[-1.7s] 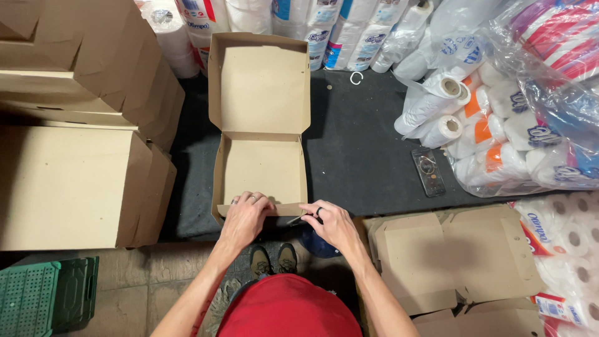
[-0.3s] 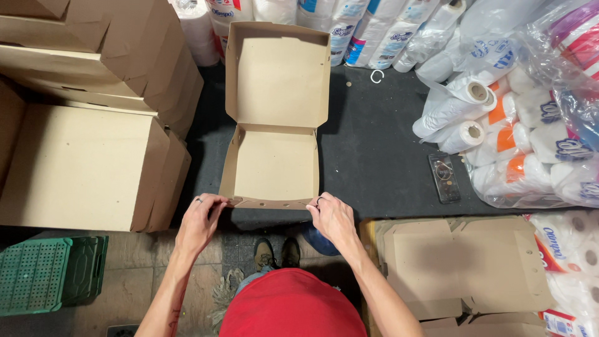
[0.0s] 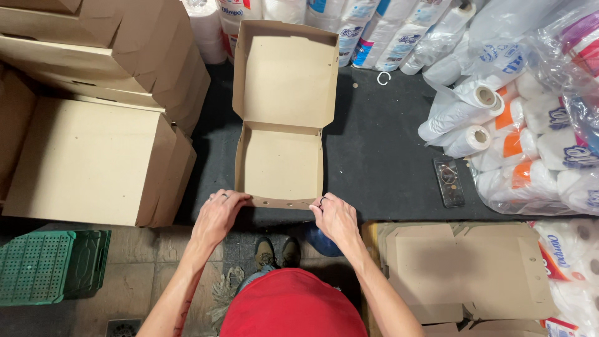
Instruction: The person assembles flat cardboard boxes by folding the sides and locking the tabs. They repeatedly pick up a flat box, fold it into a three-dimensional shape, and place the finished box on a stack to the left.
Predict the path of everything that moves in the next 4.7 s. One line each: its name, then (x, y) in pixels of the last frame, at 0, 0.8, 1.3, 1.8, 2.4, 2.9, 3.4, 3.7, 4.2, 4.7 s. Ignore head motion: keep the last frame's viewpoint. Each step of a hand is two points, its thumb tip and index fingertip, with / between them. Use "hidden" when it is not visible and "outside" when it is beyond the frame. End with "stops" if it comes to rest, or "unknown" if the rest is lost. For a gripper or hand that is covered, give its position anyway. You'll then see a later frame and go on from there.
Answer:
brown cardboard box: (283, 125) (283, 124) (275, 165) (280, 164) (280, 166) (233, 179) (97, 154) stops
brown cardboard box: (465, 270) (465, 270) (465, 270) (465, 270) (465, 270) (465, 270) (465, 270) (465, 270) (485, 263) (487, 267)
left hand: (243, 203)/(246, 200) (237, 208)/(246, 204) (214, 189)/(224, 182) (228, 179)/(233, 188) (249, 192)/(240, 195) (184, 230)/(165, 217) (125, 233)/(45, 237) (139, 220)/(98, 226) (290, 213)/(291, 212) (293, 213)/(290, 211)
right hand: (313, 208)/(315, 210) (313, 129)/(325, 114) (339, 170)/(326, 168) (322, 184)/(326, 186) (316, 188)/(323, 187) (278, 231)/(284, 197) (190, 250)/(177, 221) (257, 254)/(251, 245) (379, 273)/(395, 262) (413, 290)/(407, 289)

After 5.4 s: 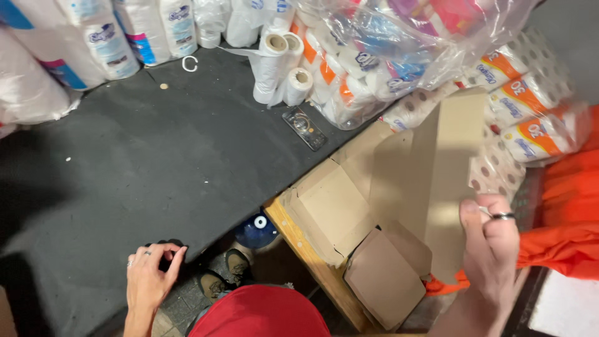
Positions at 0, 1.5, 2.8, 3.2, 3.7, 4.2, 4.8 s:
brown cardboard box: (432, 185) (115, 223) (144, 192) (110, 206) (116, 198) (124, 195) (153, 179)
left hand: (183, 253)/(178, 253) (182, 250)/(178, 241) (157, 278)/(144, 264) (117, 296)/(119, 289) (130, 264)/(125, 267) (124, 255)/(122, 251) (163, 241)/(162, 228)
right hand: (466, 205)/(466, 215) (215, 212)/(216, 211) (224, 196)/(214, 195) (154, 248)/(166, 239) (154, 240)/(167, 239) (194, 240)/(189, 245) (255, 187)/(248, 187)

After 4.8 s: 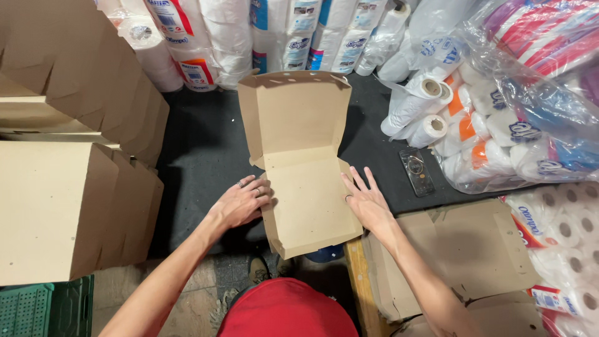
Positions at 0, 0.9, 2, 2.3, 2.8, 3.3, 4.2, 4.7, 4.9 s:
brown cardboard box: (301, 161) (252, 160) (268, 167) (269, 161) (265, 162) (261, 162) (261, 137) stops
left hand: (265, 212)/(268, 201) (292, 209)/(282, 209) (246, 212)/(245, 211) (247, 209)/(245, 211) (239, 222)/(239, 211) (206, 251)/(222, 235) (281, 225)/(280, 214) (205, 222)/(215, 213) (203, 224)/(210, 219)
right hand: (355, 205)/(348, 202) (338, 231)/(334, 226) (295, 219)/(295, 209) (271, 207)/(277, 206) (262, 214)/(259, 211) (294, 187)/(319, 178) (295, 225)/(293, 207) (284, 220)/(282, 216) (291, 218)/(290, 215)

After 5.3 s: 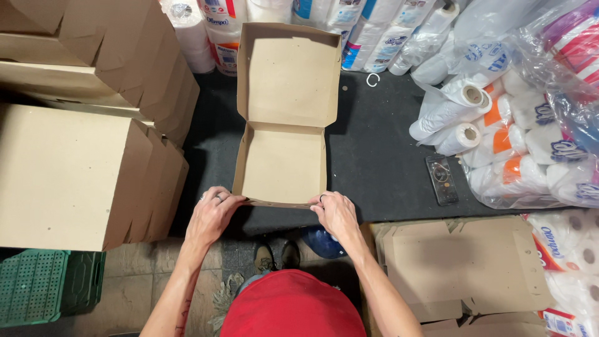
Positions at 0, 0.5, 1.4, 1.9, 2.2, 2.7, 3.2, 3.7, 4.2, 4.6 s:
brown cardboard box: (285, 124) (286, 124) (287, 128) (281, 166) (285, 164) (282, 166) (283, 167) (240, 173) (42, 175) (15, 175)
left hand: (240, 204)/(244, 199) (246, 205)/(249, 201) (246, 212)/(256, 200) (223, 180)/(233, 182) (244, 189)/(239, 188) (249, 190)/(240, 196) (246, 193)/(239, 195) (168, 240)/(197, 211) (172, 258)/(179, 261) (108, 243)/(2, 254)
right hand: (313, 208)/(311, 204) (315, 210)/(318, 171) (327, 147)/(334, 128) (336, 175)/(331, 174) (324, 184)/(335, 176) (313, 189)/(326, 185) (308, 192)/(322, 185) (283, 224)/(294, 179) (128, 221)/(141, 177) (202, 249)/(196, 237)

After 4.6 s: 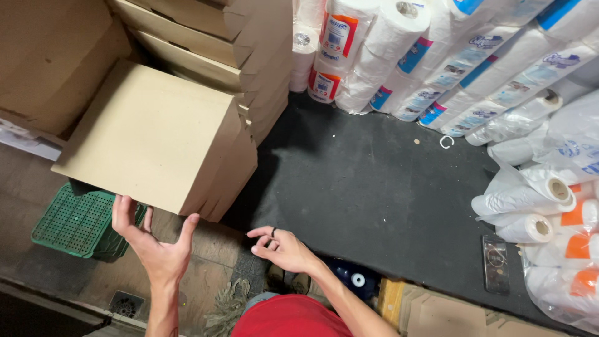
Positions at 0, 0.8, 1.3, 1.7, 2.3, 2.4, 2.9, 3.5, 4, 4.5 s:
brown cardboard box: (150, 138) (190, 148) stops
brown cardboard box: (473, 318) (473, 318) outside outside outside outside (386, 211) (393, 213) (391, 217) (396, 218)
left hand: (194, 217)/(126, 198) (333, 257)/(335, 256) (330, 255)/(327, 253) (329, 255)/(327, 255) (335, 266)/(333, 264) (335, 275)/(334, 268) (299, 245)/(299, 242) (343, 252)/(354, 242) (342, 242)/(349, 241) (350, 237)/(354, 235)
right hand: (255, 249)/(250, 236) outside outside outside outside (457, 307)/(469, 317) (308, 234)/(303, 224) (385, 261)/(384, 248) (389, 245)/(386, 247) (378, 246)/(376, 236)

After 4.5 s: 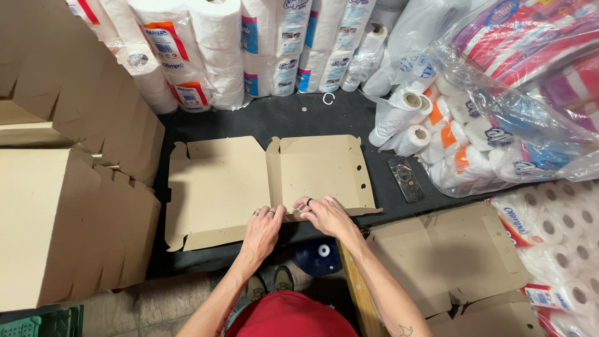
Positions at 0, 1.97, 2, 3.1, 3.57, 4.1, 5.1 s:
brown cardboard box: (271, 189) (305, 171) (304, 171) (298, 174) (299, 171) (304, 175) (280, 180)
right hand: (301, 216)/(297, 209) (259, 229)/(270, 231) (258, 229)/(270, 231) (260, 224)/(263, 229) (261, 228)/(261, 226) (279, 236)/(272, 234) (310, 271)/(308, 241)

